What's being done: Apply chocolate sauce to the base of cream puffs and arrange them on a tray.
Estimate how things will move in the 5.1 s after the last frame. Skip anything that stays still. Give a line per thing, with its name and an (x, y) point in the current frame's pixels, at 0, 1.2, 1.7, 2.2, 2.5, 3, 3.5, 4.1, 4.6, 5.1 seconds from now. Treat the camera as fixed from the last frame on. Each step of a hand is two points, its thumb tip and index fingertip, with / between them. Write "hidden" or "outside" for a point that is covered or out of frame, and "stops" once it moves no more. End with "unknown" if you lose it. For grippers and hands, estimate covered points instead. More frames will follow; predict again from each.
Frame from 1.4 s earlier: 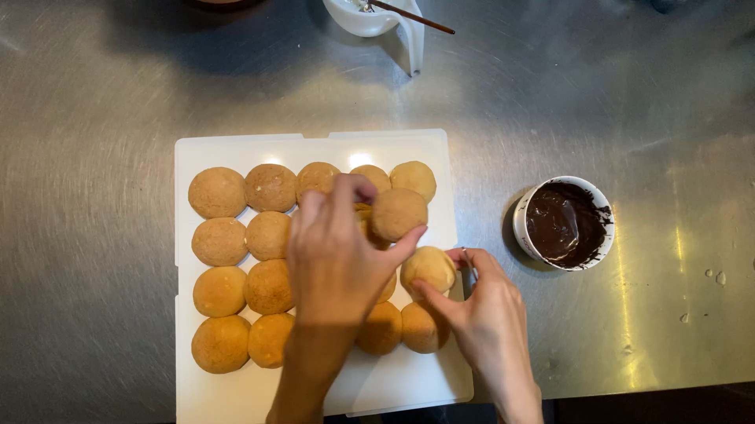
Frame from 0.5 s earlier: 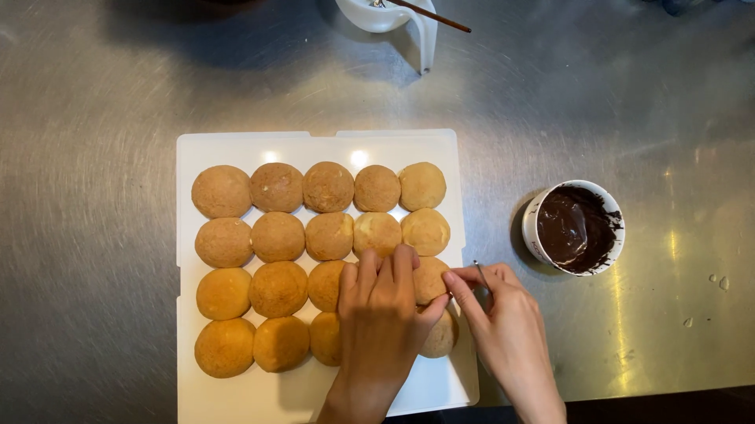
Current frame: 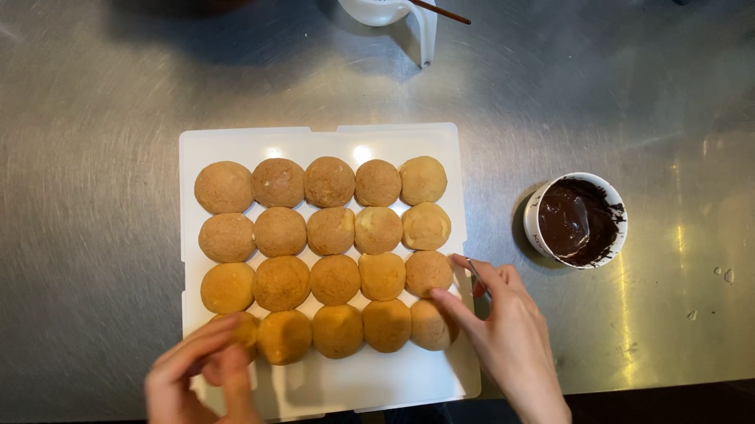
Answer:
long metal spoon: (477, 272) (466, 378) (463, 366) (473, 368) (536, 407) (479, 341) (730, 264) (596, 240) (592, 204) (588, 192)
paper cup of chocolate sauce: (577, 220) (577, 220) (577, 220) (577, 220) (577, 220) (577, 220) (577, 220) (577, 220) (548, 161) (539, 141)
left hand: (238, 353)/(233, 344) (361, 360)/(312, 316) (341, 369)/(319, 317) (379, 366)/(333, 322) (383, 345)/(379, 311) (395, 390)/(355, 339) (161, 378)/(147, 298) (456, 391)/(464, 377) (486, 220)/(531, 194) (415, 238)/(434, 217)
right hand: (431, 296)/(457, 262) (398, 380)/(430, 317) (397, 361)/(419, 314) (415, 377)/(449, 322) (432, 349)/(464, 306) (422, 374)/(484, 306) outside (610, 264)/(595, 254) (605, 227)/(590, 214) (600, 198)/(579, 199)

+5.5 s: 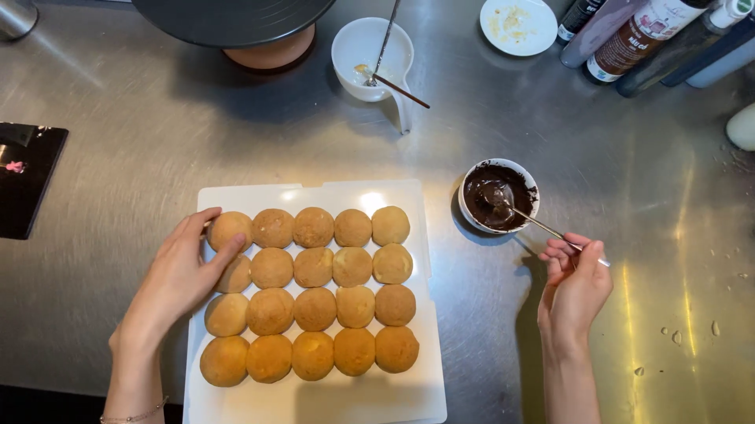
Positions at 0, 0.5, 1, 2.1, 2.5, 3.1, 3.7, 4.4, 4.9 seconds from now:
long metal spoon: (550, 230) (552, 221) (242, 255) (251, 257) (315, 241) (429, 267) (391, 257) (283, 268) (283, 265)
large golden cream puff: (229, 232) (219, 230) (124, 207) (158, 214) (153, 209) (224, 229) stops
brown cream puff with white speck: (272, 228) (272, 228) (272, 228) (272, 228) (272, 228) (272, 228) (266, 227) (80, 188) (108, 195)
left hand: (241, 240)/(213, 216) (233, 249)/(214, 214) (100, 205)/(146, 202) (143, 212)/(171, 202) (156, 216)/(149, 191) (238, 239)/(219, 207) (272, 240)/(259, 211) (20, 182)/(110, 164) (46, 190)/(133, 184)
right hand: (600, 244)/(570, 237) (561, 240)/(569, 231) (257, 277)/(247, 274) (256, 282)/(261, 276) (362, 237)/(343, 241) (480, 290)/(456, 283) (443, 287)/(419, 273) (282, 300)/(283, 283) (287, 287)/(283, 278)

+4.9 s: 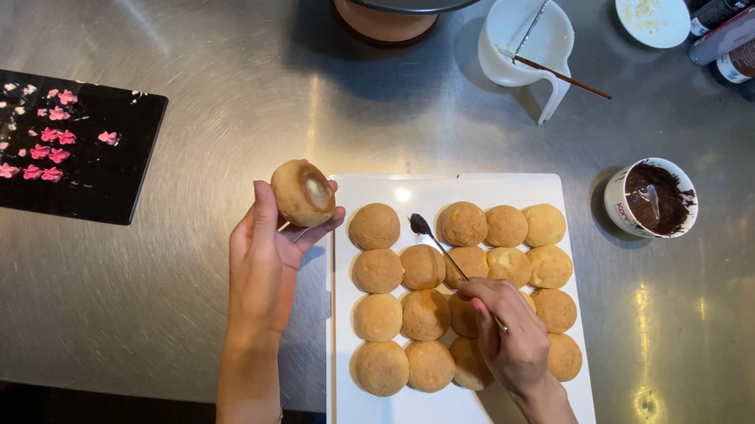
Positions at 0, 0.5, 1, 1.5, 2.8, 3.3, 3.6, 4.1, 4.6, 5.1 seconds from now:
long metal spoon: (460, 273) (516, 266) (627, 284) (692, 254) (665, 273) (506, 289) (515, 279) (569, 261) (661, 273) (695, 254)
brown cream puff with white speck: (303, 193) (366, 174) (419, 219) hidden (423, 234) stops
craggy brown cream puff: (461, 224) (461, 224) (461, 224) (472, 232) (400, 193) (401, 202) (407, 201) (457, 199) (467, 231) (470, 234)
left hand: (258, 187)/(316, 180) (389, 199)/(359, 146) (426, 241)/(424, 199) (488, 232)/(459, 196) (402, 205)/(387, 161) (407, 217)/(391, 176) (416, 217)/(400, 174) (477, 223)/(453, 172) (472, 249)/(468, 217) (536, 255)/(512, 209)
right hand: (469, 297)/(462, 287) (554, 289)/(538, 277) (721, 322)/(669, 304) (700, 276)/(695, 268) outside/(706, 300) (510, 321)/(507, 305) (520, 306)/(518, 294) (644, 280)/(600, 270) (745, 308)/(698, 292) (696, 277)/(692, 263)

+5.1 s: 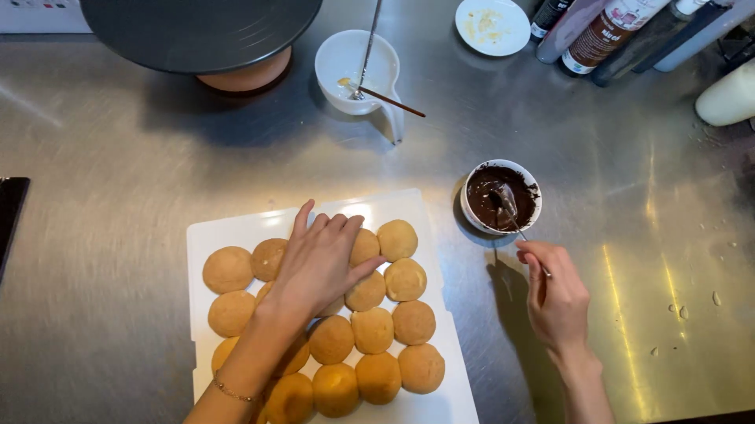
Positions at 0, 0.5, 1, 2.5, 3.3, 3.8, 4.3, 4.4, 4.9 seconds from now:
long metal spoon: (523, 234) (567, 230) (544, 218) (443, 260) (556, 236) (563, 234) (545, 228) (518, 243) (432, 283)
small golden cream puff: (363, 246) (343, 215) (245, 208) (323, 221) hidden hidden (354, 243) stops
pale yellow cream puff: (396, 239) (396, 239) (396, 239) (396, 239) (396, 239) (408, 223) (315, 187) (314, 187) (331, 190)
left hand: (382, 261)/(357, 219) (365, 230)/(340, 196) (235, 222)/(256, 193) (333, 241)/(317, 206) (399, 234)/(372, 214) (420, 239)/(400, 203) (295, 162)/(331, 179) (297, 174)/(326, 177) (329, 195)/(331, 170)
right hand: (527, 256)/(521, 243) (615, 242)/(586, 236) (580, 243)/(573, 239) (495, 271)/(474, 268) (588, 261)/(571, 249) (602, 250)/(577, 240) (585, 251)/(573, 243) (577, 258)/(545, 253) (440, 311)/(435, 295)

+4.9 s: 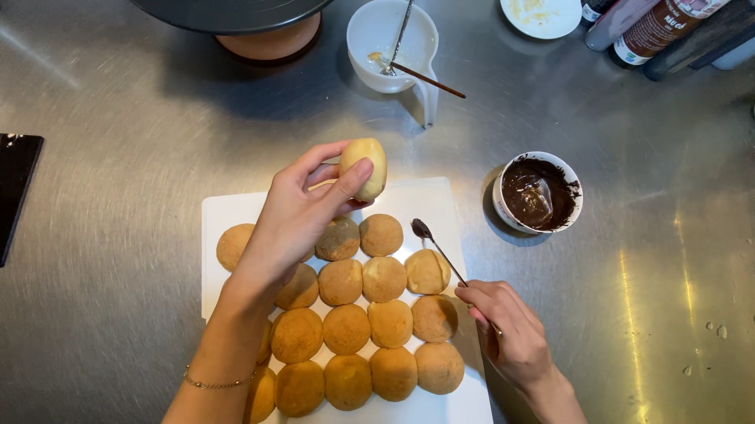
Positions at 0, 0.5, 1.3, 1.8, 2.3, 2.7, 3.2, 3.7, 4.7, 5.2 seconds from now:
white square tray: (340, 314) (340, 314) (340, 314) (340, 314) (340, 314) (340, 314) (340, 314) (340, 314) (340, 314) (355, 297)
long metal spoon: (459, 277) (493, 264) (615, 230) (584, 229) (582, 225) (356, 283) (247, 330) (290, 307) (537, 270) (565, 241)
pale yellow cream puff: (363, 170) (397, 183) (419, 232) (410, 211) stops
tan cream puff: (244, 294) (244, 294) (244, 294) (244, 294) (235, 284) (120, 287) (104, 295) (139, 284) (232, 261) (232, 261)
left hand: (363, 173)/(364, 148) (414, 196)/(394, 162) (437, 241)/(416, 211) (225, 301)/(174, 282) (258, 300)/(213, 265) (85, 301)/(145, 275) (67, 308)/(117, 277) (129, 294)/(141, 262) (239, 333)/(180, 289) (205, 388)/(212, 364)
right hand: (465, 307)/(461, 290) (516, 292)/(504, 278) (660, 250)/(633, 239) (612, 249)/(594, 242) (607, 255)/(605, 246) (413, 299)/(391, 293) (254, 371)/(252, 352) (317, 332)/(309, 322) (596, 308)/(572, 284) (574, 264)/(568, 253)

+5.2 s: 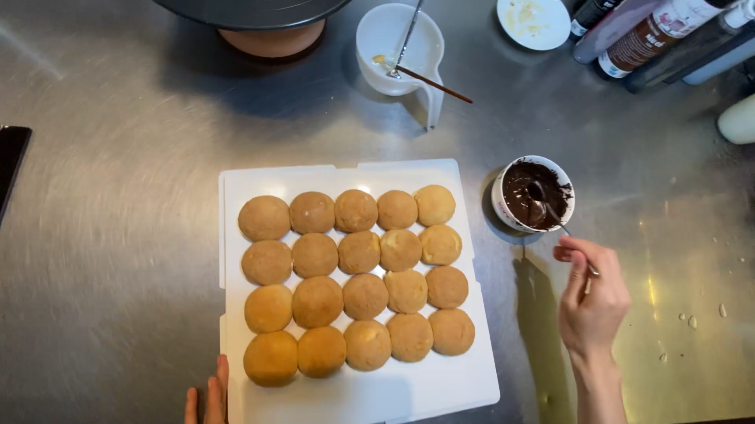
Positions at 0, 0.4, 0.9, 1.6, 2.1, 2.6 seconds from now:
white square tray: (353, 292) (354, 275) (351, 269) stops
long metal spoon: (565, 230) (596, 249) (603, 239) (295, 334) (301, 325) (347, 294)
smooth yellow cream puff: (269, 309) (269, 309) (272, 281) (174, 281) (154, 277) (203, 282)
left hand: (205, 386)/(210, 361) (279, 341)/(222, 286) (289, 297)/(256, 262) (109, 304)/(174, 275) (89, 305)/(145, 266) (204, 312)/(174, 270)
right hand: (574, 251)/(568, 241) (636, 268)/(616, 257) (652, 279)/(637, 270) (305, 373)/(301, 355) (324, 350)/(318, 341) (408, 293)/(382, 294)

